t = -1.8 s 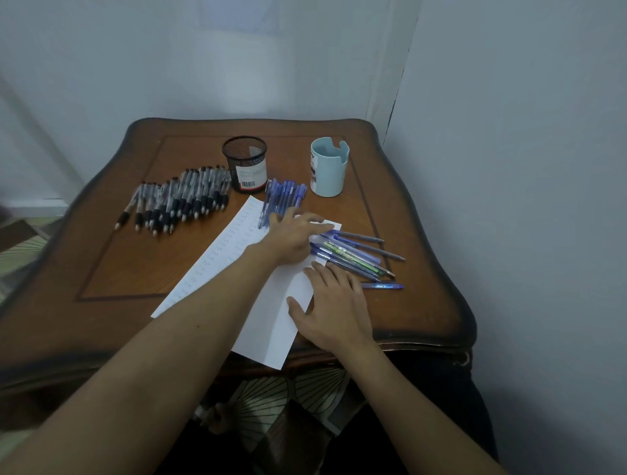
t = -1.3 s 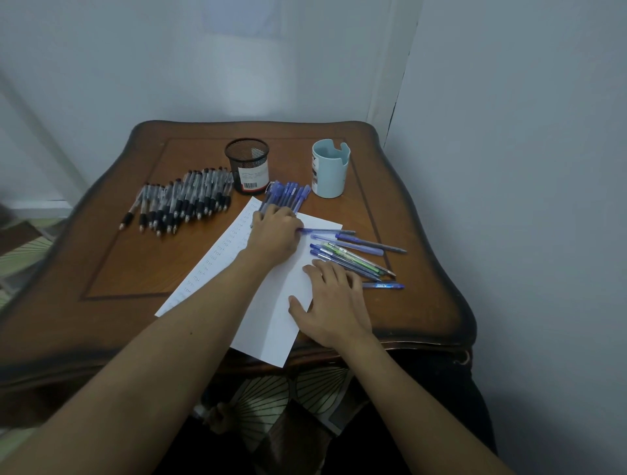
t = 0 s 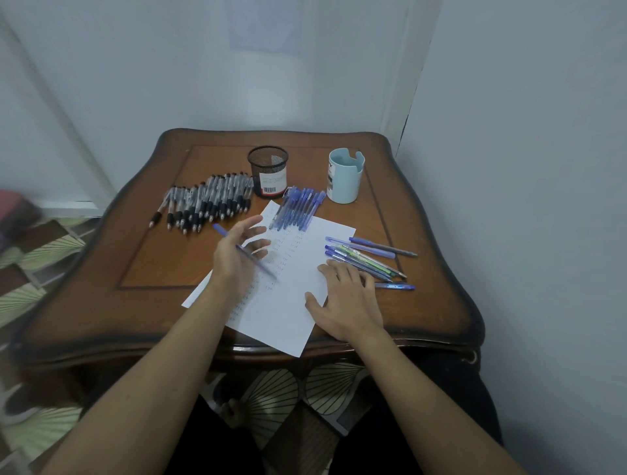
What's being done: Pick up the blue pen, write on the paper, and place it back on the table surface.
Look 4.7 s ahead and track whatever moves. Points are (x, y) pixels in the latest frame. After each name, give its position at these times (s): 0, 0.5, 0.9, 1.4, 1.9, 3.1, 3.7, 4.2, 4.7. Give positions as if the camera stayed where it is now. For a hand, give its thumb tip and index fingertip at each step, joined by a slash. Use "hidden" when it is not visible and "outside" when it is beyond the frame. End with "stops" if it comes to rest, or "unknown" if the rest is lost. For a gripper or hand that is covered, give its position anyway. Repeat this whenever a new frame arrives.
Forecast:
blue pen: (245, 252) (246, 257) (240, 257) (242, 258) (246, 260) (265, 251) (281, 202) (290, 203) (280, 208)
left hand: (242, 227)/(263, 224) (274, 257)/(270, 253) (251, 266)/(245, 270) (249, 267)/(244, 269) (254, 269)/(246, 272) (270, 227)/(279, 233) (269, 220)/(279, 218) (291, 215)/(287, 199) (310, 236)/(334, 229)

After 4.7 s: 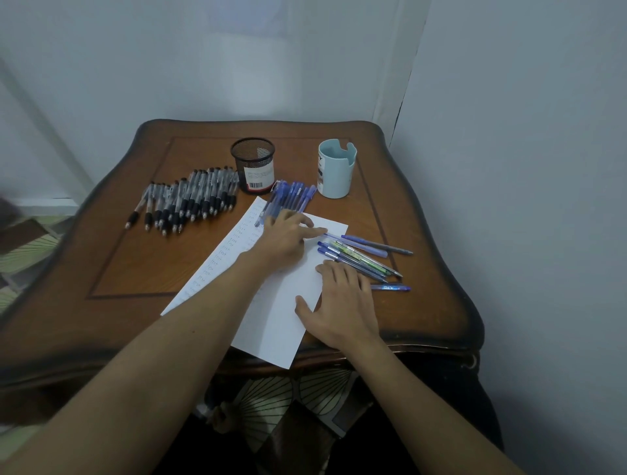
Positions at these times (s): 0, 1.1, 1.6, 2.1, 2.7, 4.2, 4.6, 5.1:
light blue capped pen: (355, 245) (249, 239) (247, 251) (252, 259) (261, 260) (214, 273) stops
light blue pen cap: hidden (280, 251) hidden hidden hidden (292, 279) stops
left hand: (300, 235)/(325, 227) (234, 225)/(238, 224) (251, 236)/(259, 249) (256, 241)/(262, 253) (262, 241)/(271, 254) (230, 279)/(222, 286) stops
right hand: (298, 294)/(317, 265) (297, 292)/(305, 272) (272, 264)/(277, 268) (267, 274)/(273, 280) (276, 276)/(285, 282) (290, 279)/(294, 263) (271, 310)/(267, 286) (271, 311)/(268, 287)

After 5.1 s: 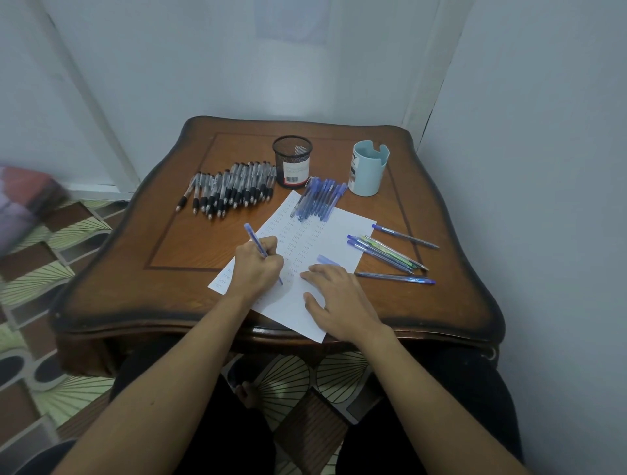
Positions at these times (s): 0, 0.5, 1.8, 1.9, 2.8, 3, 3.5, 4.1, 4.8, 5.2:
light blue capped pen: (263, 252) (266, 253) (270, 238) (272, 238) (291, 238) (293, 241) (279, 196) (304, 189) (300, 195) (300, 195)
left hand: (272, 262)/(264, 267) (274, 264)/(268, 269) (284, 237)/(286, 242) (287, 236)/(288, 242) (307, 243)/(305, 240) (308, 245)/(307, 243) (284, 200)/(290, 213) (295, 196)/(292, 191) (290, 234)/(290, 223) (293, 247)/(289, 230)
right hand: (306, 291)/(303, 270) (305, 291)/(302, 270) (331, 258)/(332, 249) (331, 258)/(332, 248) (323, 257)/(322, 248) (323, 260)/(321, 252) (320, 263)/(324, 237) (315, 257)/(322, 234) (316, 257)/(321, 238) (349, 268)/(349, 256)

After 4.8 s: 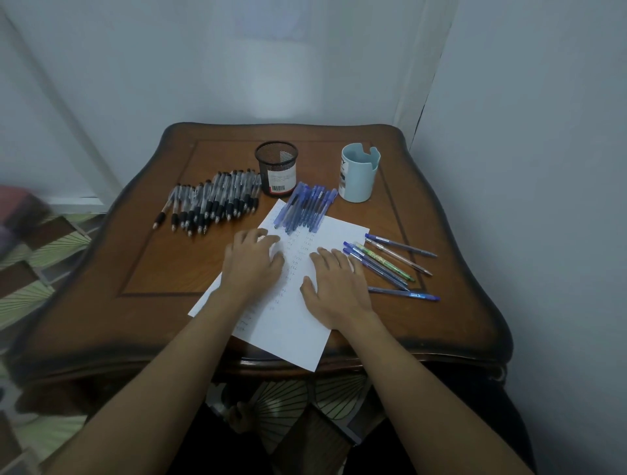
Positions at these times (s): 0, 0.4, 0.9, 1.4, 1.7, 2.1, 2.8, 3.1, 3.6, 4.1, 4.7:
blue pen: (402, 294) (402, 294) (424, 294) (394, 285) (379, 280) (360, 274) (366, 277) (337, 246) (298, 264) (266, 264) (262, 261)
blue pen: (401, 246) (401, 246) (400, 246) (359, 239) (343, 246) (343, 241) stops
bunch of green and blue pens: (384, 264) (386, 263) (375, 256) (351, 255) (341, 261) (354, 260) stops
left hand: (277, 250)/(276, 236) (281, 263)/(276, 244) (281, 263)/(276, 245) (282, 262)/(276, 243) (282, 262)/(276, 244) (286, 259)/(277, 241) (352, 277)/(349, 268) (319, 259)/(317, 252) (324, 267)/(295, 282) (297, 277)/(272, 257) (270, 250)/(279, 245)
right hand: (305, 274)/(311, 252) (342, 286)/(341, 272) (364, 257)/(367, 243) (343, 256)/(353, 231) (336, 263)/(342, 234) (401, 267)/(419, 249) (398, 275)/(416, 252) (400, 276)/(412, 257) (391, 277)/(409, 255) (391, 276)/(409, 255) (385, 274)/(405, 255)

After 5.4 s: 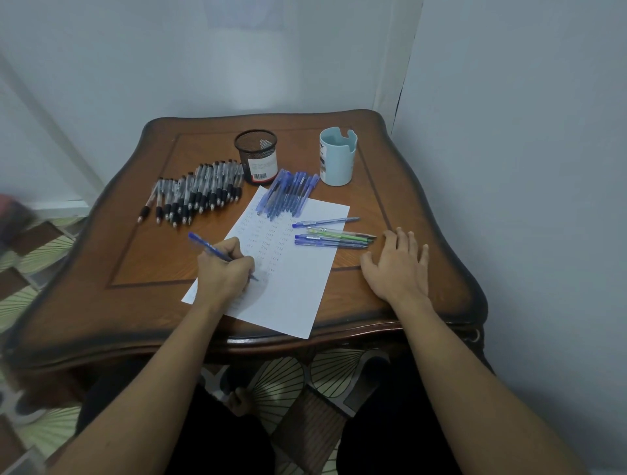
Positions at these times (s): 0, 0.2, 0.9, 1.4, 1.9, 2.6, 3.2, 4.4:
blue pen: (222, 256) (227, 256) (236, 259) (237, 259) (235, 257) (247, 253) (281, 182) hidden
blue pen: (325, 222) (325, 222) (325, 222) (325, 222) (325, 222) (325, 222) (325, 222) (298, 183)
left hand: (249, 264)/(241, 270) (243, 270)/(232, 275) (246, 270)/(242, 275) (249, 271)/(244, 274) (252, 270)/(247, 272) (246, 228)/(262, 237) (280, 197)/(279, 193) (281, 171)/(278, 175)

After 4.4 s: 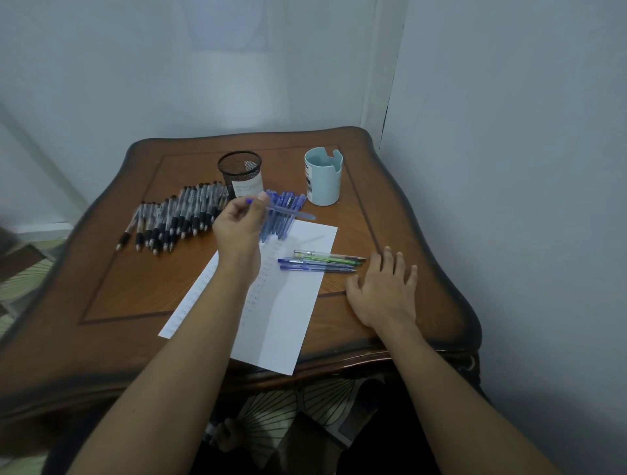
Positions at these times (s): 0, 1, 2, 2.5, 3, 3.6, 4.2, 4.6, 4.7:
blue pen: (280, 209) (239, 256) (204, 296) (210, 296) (213, 297) (206, 291) (232, 263) (257, 214) (260, 207)
left hand: (263, 197)/(260, 201) (217, 232)/(262, 245) (223, 303)/(213, 313) (224, 304)/(217, 312) (227, 305)/(218, 314) (228, 300)/(226, 303) (230, 241)/(250, 251) (253, 231)/(262, 247) (256, 227)/(260, 232)

